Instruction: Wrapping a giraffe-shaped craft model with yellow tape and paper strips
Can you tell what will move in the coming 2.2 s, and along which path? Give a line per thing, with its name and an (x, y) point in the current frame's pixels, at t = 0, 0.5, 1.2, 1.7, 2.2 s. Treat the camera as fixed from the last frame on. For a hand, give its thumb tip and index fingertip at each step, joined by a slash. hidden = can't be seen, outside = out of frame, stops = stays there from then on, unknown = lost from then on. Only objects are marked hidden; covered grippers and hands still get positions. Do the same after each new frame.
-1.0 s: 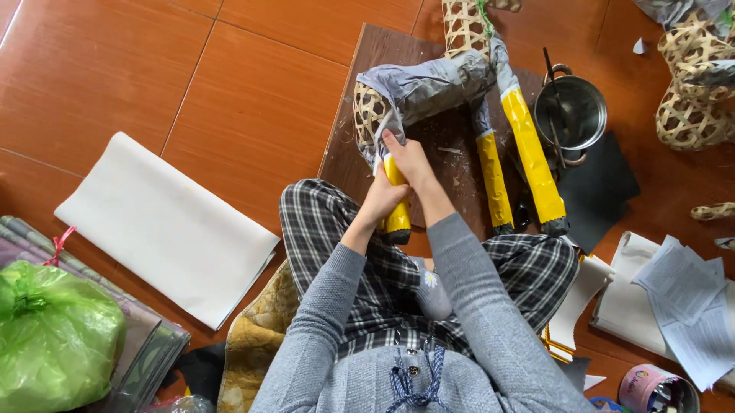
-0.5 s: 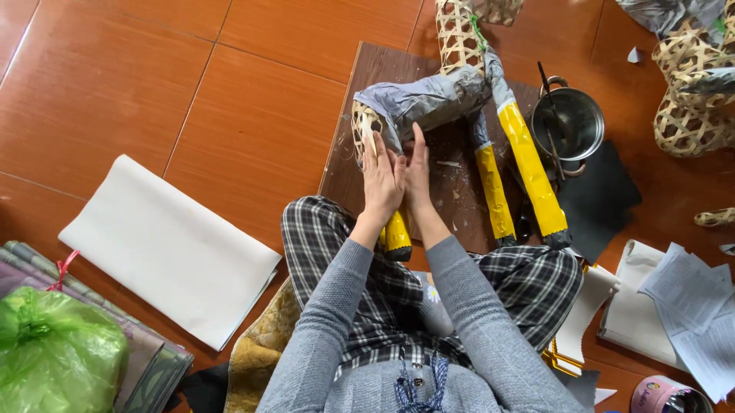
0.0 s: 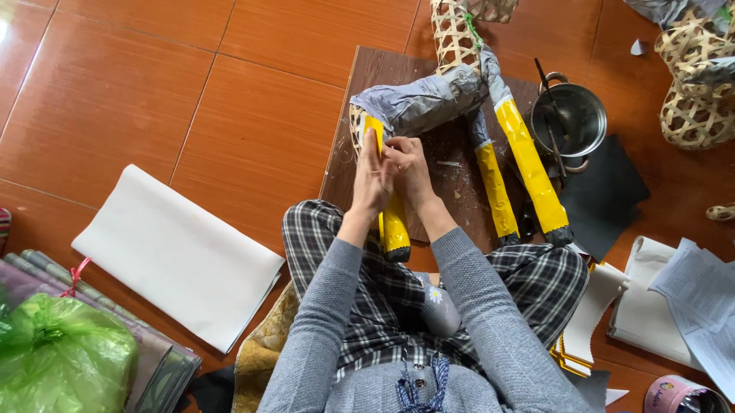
woven bamboo giraffe model with yellow legs: (427, 102) (431, 106) (431, 106) (444, 98) (326, 71)
left hand: (387, 159)/(373, 129) (385, 153)/(386, 133) (397, 140)/(393, 134) (375, 168)/(344, 154) (335, 261)/(295, 190)
right hand: (387, 157)/(378, 150) (388, 177)/(391, 162) (385, 204)/(404, 180) (404, 206)/(406, 186) (416, 251)/(390, 207)

